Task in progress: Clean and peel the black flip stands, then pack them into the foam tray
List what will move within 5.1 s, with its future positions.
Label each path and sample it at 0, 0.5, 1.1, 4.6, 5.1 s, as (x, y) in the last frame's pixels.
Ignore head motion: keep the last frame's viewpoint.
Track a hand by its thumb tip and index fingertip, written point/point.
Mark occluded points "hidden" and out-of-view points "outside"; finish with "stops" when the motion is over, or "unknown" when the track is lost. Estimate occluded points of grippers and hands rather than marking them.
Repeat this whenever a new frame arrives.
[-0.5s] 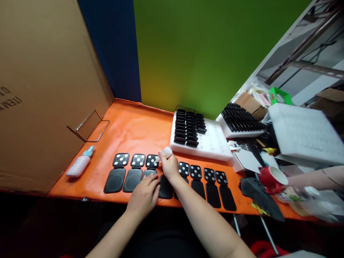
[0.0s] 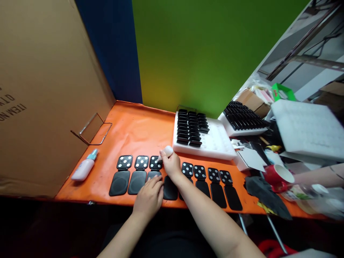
small white glue bottle: (168, 151) (162, 150) (151, 150) (235, 160) (235, 160)
gray and yellow cloth: (267, 196) (267, 196) (267, 196) (295, 198) (277, 197)
left hand: (161, 188)/(165, 184) (155, 186)/(158, 182) (150, 183)/(154, 179) unknown
right hand: (162, 151)/(161, 158) (155, 150)/(155, 156) (145, 149)/(147, 155) (302, 205)/(301, 198) (286, 203)/(295, 196)

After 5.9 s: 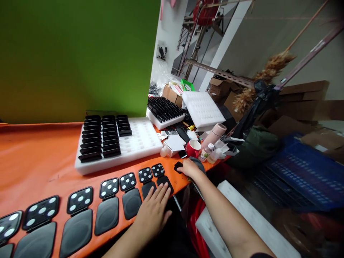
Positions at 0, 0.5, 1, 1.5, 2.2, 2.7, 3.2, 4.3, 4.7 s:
black square pad: (178, 167) (164, 168) (156, 170) stops
black square pad: hidden hidden hidden hidden (175, 167) (176, 167) (176, 168) (165, 186) (165, 184)
black square pad: hidden hidden hidden hidden hidden hidden hidden (164, 191) (154, 202)
right hand: (177, 169)/(181, 165) (167, 165)/(170, 169) (159, 168)/(164, 171) (158, 168)/(163, 170) (174, 170)/(178, 168) (175, 171)/(180, 169) (179, 164)/(180, 165) (168, 181)/(170, 184) (170, 179)/(173, 182)

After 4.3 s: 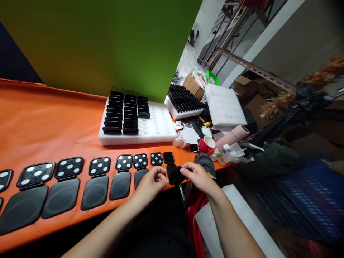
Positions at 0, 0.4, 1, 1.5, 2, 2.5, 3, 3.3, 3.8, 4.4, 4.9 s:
black square pad: (178, 174) (178, 172) (158, 158) stops
black square pad: (175, 178) (164, 185) hidden hidden hidden hidden hidden (165, 176) (141, 161) stops
left hand: (170, 181)/(166, 174) (161, 185)/(157, 197) (165, 186)/(169, 183) (165, 185)/(169, 182) (165, 185)/(169, 183) (165, 185)/(169, 182) (165, 182)/(167, 182) (159, 176)/(160, 182) (149, 190)/(153, 179) stops
right hand: (181, 170)/(182, 173) (183, 169)/(184, 172) (162, 155)/(162, 159) (160, 155)/(161, 160) (160, 156)/(161, 160) (159, 156)/(162, 160) (167, 156)/(168, 163) (169, 178)/(172, 181) (146, 160)/(149, 163) (144, 160)/(147, 164) (143, 160)/(148, 163)

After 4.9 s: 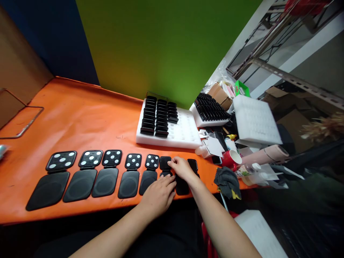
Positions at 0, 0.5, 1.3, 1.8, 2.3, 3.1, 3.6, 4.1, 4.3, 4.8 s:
empty white foam tray: (258, 237) (258, 237) (258, 237) outside outside outside (310, 96) (271, 114) stops
left hand: (174, 192)/(178, 183) (174, 192)/(178, 182) (184, 202)/(188, 180) (186, 202)/(193, 185) (191, 233)/(202, 223) unknown
right hand: (170, 162)/(173, 166) (171, 160)/(174, 161) (182, 173)/(177, 165) (275, 234)/(270, 231) outside outside outside/(319, 133) (288, 219)/(283, 216) outside (250, 255)/(250, 253)

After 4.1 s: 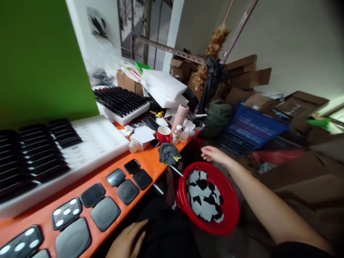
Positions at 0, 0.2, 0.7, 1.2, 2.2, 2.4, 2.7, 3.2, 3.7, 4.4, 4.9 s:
bunch of gray and black pads: hidden hidden hidden hidden (210, 190) (206, 197) (196, 193) (161, 150) (156, 156) (160, 159) (157, 158)
right hand: (202, 151)/(202, 151) (208, 185)/(208, 185) (207, 184)/(207, 183) unknown

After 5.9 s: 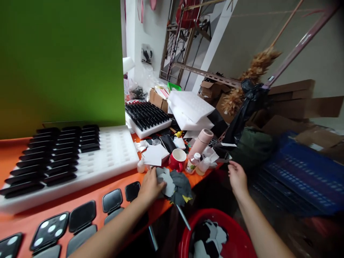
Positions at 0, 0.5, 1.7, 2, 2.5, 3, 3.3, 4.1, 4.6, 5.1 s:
black square pad: hidden hidden (141, 198) (41, 240) (24, 245) (23, 247) (25, 245) (27, 244) (4, 251) (4, 251)
bunch of gray and black pads: (164, 182) (160, 184) (154, 191) stops
single gray pad: (223, 161) (165, 184) hidden hidden hidden hidden hidden hidden hidden hidden
left hand: (165, 182)/(157, 167) (152, 183)/(150, 171) outside outside outside outside outside outside outside outside
right hand: (229, 165)/(229, 162) (163, 200)/(158, 189) (148, 195)/(151, 196) (65, 228)/(75, 229) (49, 232)/(57, 236) (50, 230)/(58, 235) (51, 228)/(59, 234) (49, 229)/(60, 233) (27, 254)/(36, 245) outside

